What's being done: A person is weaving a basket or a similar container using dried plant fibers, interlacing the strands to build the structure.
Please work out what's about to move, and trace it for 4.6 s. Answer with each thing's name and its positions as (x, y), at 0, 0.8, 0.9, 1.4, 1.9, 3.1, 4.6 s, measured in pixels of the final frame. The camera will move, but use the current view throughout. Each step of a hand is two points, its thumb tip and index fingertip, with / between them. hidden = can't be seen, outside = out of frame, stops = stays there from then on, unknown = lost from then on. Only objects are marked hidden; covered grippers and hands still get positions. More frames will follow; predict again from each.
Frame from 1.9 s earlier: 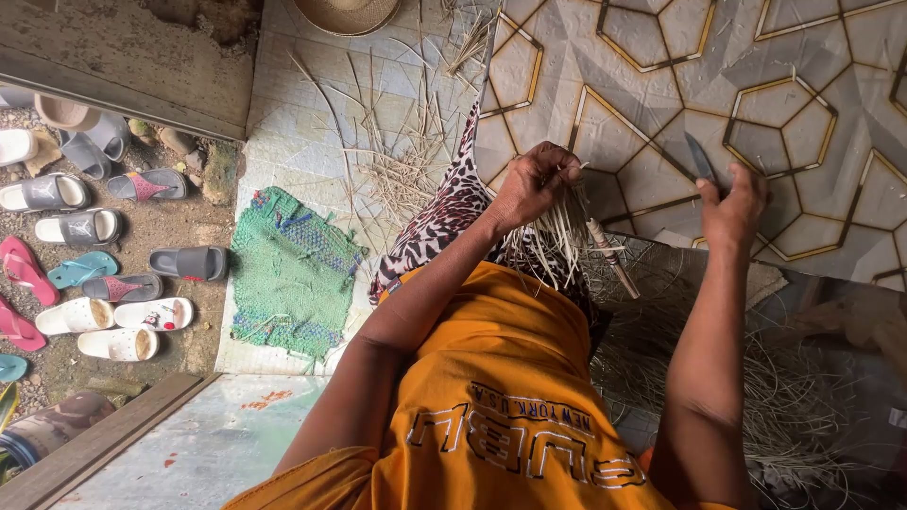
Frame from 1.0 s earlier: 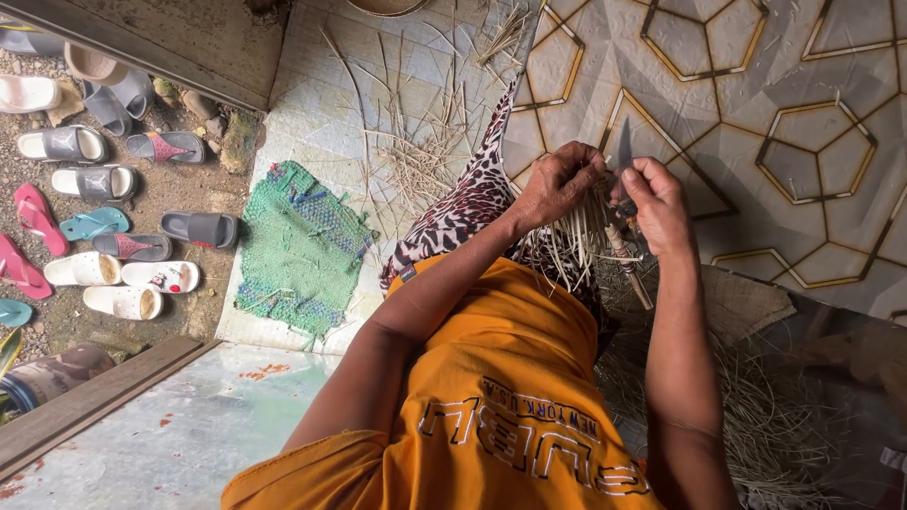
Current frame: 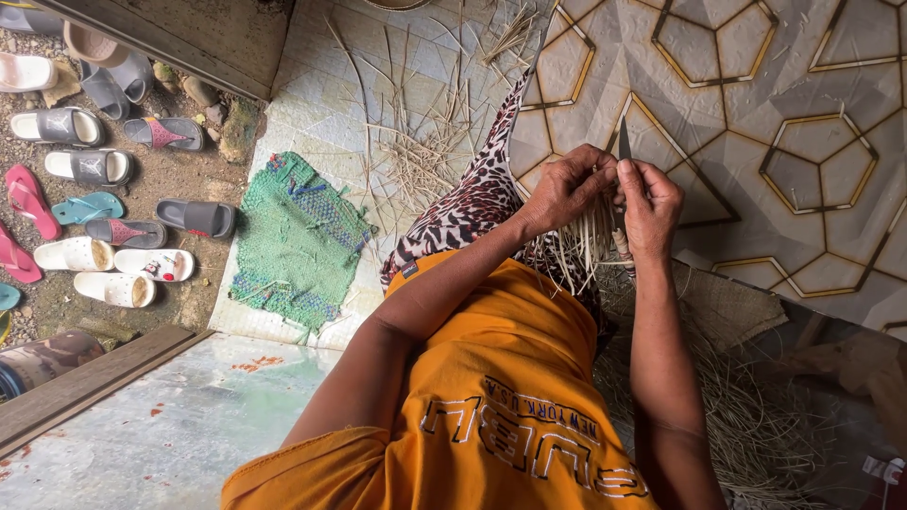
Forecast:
knife with dark handle: (625, 156) (673, 151) (679, 160) (718, 185) stops
small woven fiber basket with loose strands: (590, 222) (586, 221) (584, 223) (584, 211) (577, 220) (557, 206) (555, 205)
left hand: (613, 171)/(616, 176) (604, 165)/(604, 169) (606, 164)/(602, 173) (607, 157)/(602, 161) (597, 172)/(600, 180) (556, 183)/(558, 180) (560, 181)/(563, 170)
right hand: (623, 164)/(617, 167) (673, 160)/(680, 151) (679, 169)/(687, 158) (613, 180)/(613, 167) (593, 185)/(601, 178) (566, 222)/(586, 210) (581, 213)/(581, 200)

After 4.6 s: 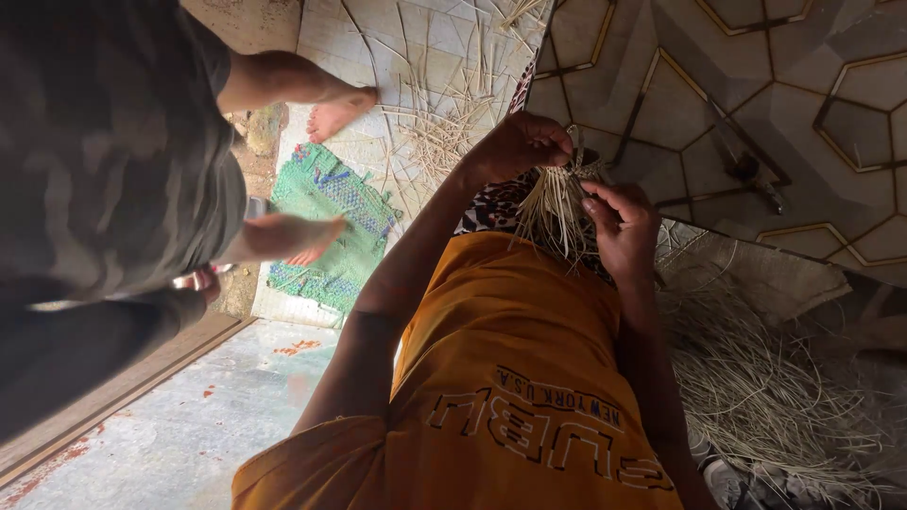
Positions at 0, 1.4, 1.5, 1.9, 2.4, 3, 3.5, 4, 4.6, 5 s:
small woven fiber basket with loose strands: (564, 187) (568, 184) (567, 184) (568, 183) (567, 197) (587, 200) (592, 215) stops
thin dark metal needle: hidden hidden hidden hidden hidden (667, 203) (692, 228) (691, 226) (688, 227) (698, 211)
left hand: (569, 161)/(572, 150) (563, 157)/(565, 152) (566, 155)/(566, 148) (569, 159)/(570, 149) (582, 177)/(583, 166) (592, 182)/(596, 183) (599, 203)/(598, 208) (596, 201)/(605, 203) stops
right hand: (591, 195)/(591, 181) (591, 213)/(581, 186) (591, 214)/(581, 187) (598, 205)/(589, 182) (584, 176)/(583, 156) (610, 188)/(611, 173) (634, 204)/(626, 196) (630, 204)/(629, 195) stops

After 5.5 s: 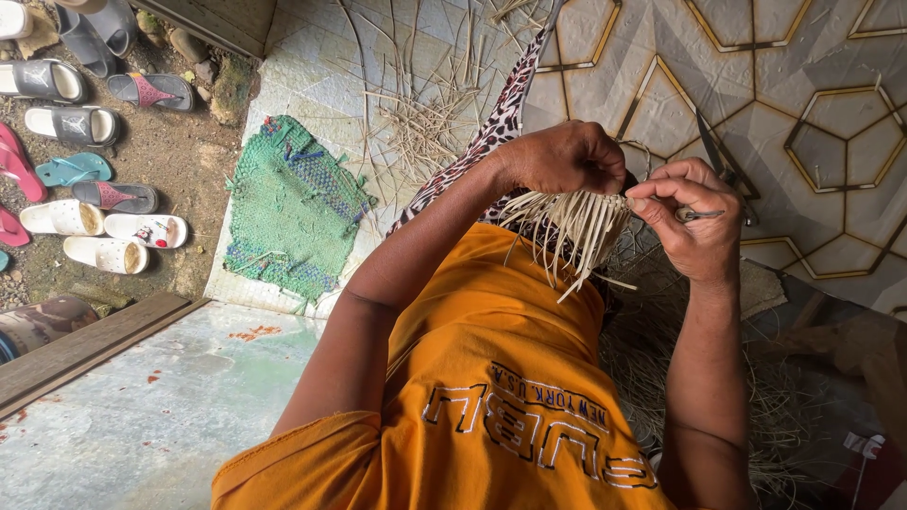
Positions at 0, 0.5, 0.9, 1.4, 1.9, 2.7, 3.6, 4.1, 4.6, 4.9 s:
thin dark metal needle: (700, 215) (696, 220) (693, 224) (690, 223) (680, 222) (671, 239) (667, 246) (661, 252) (671, 235) (677, 239)

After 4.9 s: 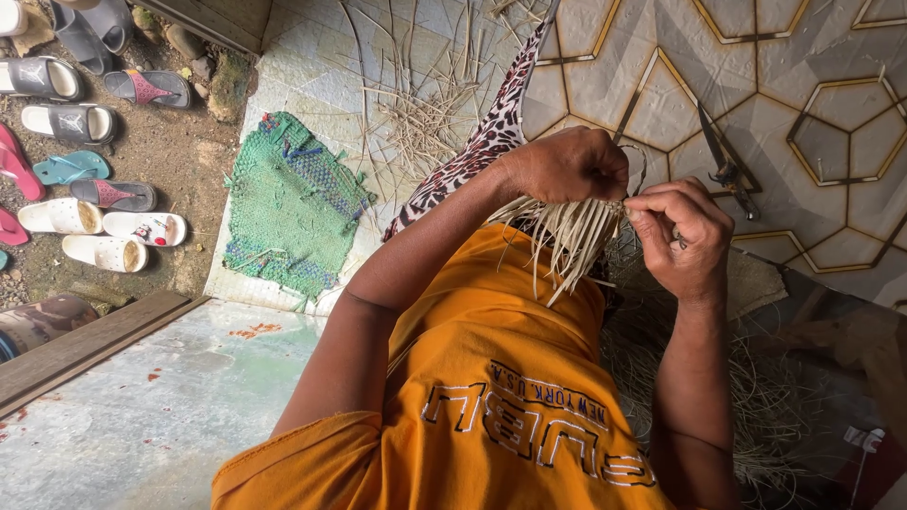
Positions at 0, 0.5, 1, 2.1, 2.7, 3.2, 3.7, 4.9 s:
small woven fiber basket with loose strands: (591, 215) (591, 213) (591, 215) (592, 214) (599, 215) (602, 217) (604, 219) (604, 237)
thin dark metal needle: (679, 239) (679, 249) (674, 258) (670, 257) (673, 254) (672, 247) (667, 247) (655, 242)
left hand: (620, 198)/(615, 202) (613, 195)/(609, 200) (616, 199)/(611, 204) (620, 194)/(613, 201) (623, 195)/(612, 204) (625, 197)/(618, 207) (616, 208)/(622, 209) (610, 225)/(614, 229)
right hand: (634, 200)/(628, 205) (643, 204)/(631, 198) (635, 206)/(629, 204) (629, 208)/(634, 198) (647, 203)/(642, 199) (643, 201)/(645, 199) (649, 214)/(645, 209) (636, 244)/(650, 234)

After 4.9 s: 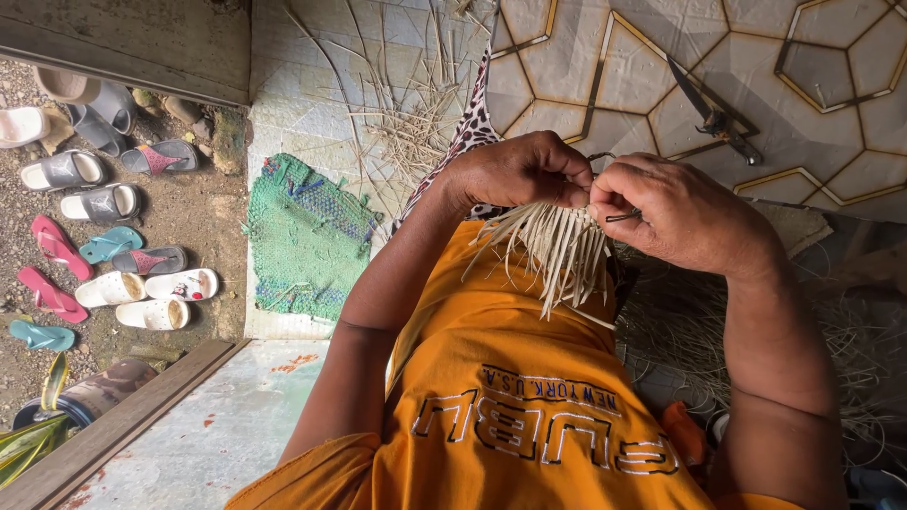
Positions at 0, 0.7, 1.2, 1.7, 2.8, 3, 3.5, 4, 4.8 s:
small woven fiber basket with loose strands: (571, 221) (569, 224) (572, 225) (594, 208) (601, 178) (604, 137) (600, 162) (598, 166) (602, 112)
thin dark metal needle: (622, 217) (594, 255) (624, 240) (674, 244) (608, 250) (647, 253) (628, 249) (604, 251) (673, 183)
left hand: (576, 207)/(580, 211) (569, 206)/(579, 215) (573, 210)/(588, 217) (583, 182)/(592, 189) (607, 176)/(606, 176) (586, 157)/(587, 157) (602, 179)/(598, 176) (606, 184)/(608, 184) (591, 147)/(600, 149)
right hand: (605, 222)/(614, 209) (619, 213)/(597, 200) (618, 222)/(609, 212) (643, 189)/(642, 185) (643, 183)/(634, 189) (657, 187)/(649, 180) (629, 178)/(629, 178) (630, 189)/(630, 195) (627, 147)/(629, 150)

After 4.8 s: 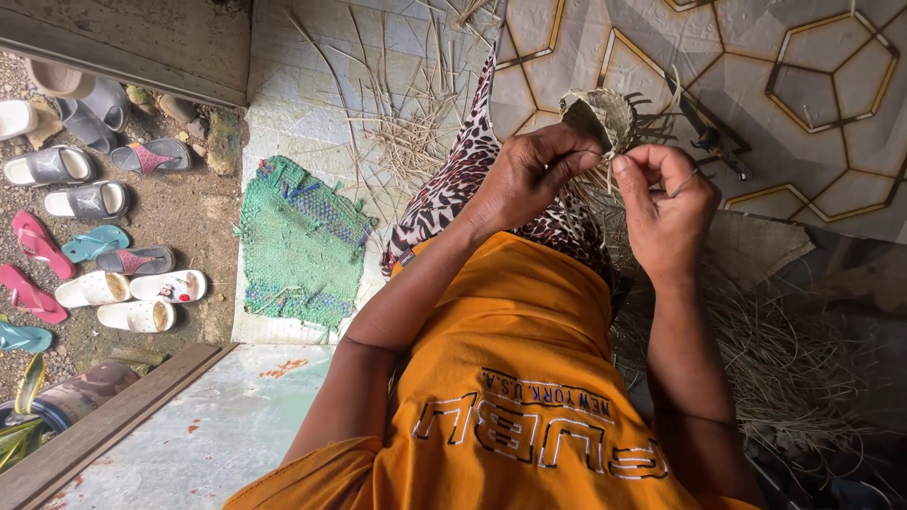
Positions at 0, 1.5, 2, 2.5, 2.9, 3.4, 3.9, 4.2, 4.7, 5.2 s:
small woven fiber basket with loose strands: (601, 125) (544, 96) (536, 92) (536, 92) (533, 93) (544, 93) (542, 103) stops
thin dark metal needle: (669, 194) hidden hidden hidden hidden (578, 121) (595, 128) stops
left hand: (590, 158)/(599, 160) (532, 129)/(537, 119) (523, 126)/(515, 117) (517, 123)/(518, 116) (523, 125)/(524, 126) (533, 132)/(525, 111) (535, 128)/(541, 123) (533, 128)/(539, 123) (540, 128)/(535, 128) (527, 135)/(531, 124)
right hand: (625, 158)/(626, 162) (546, 128)/(544, 133) (533, 123)/(535, 125) (532, 128)/(535, 133) (535, 126)/(539, 134) (550, 121)/(554, 131) (567, 121)/(567, 127) (552, 126)/(554, 134) stops

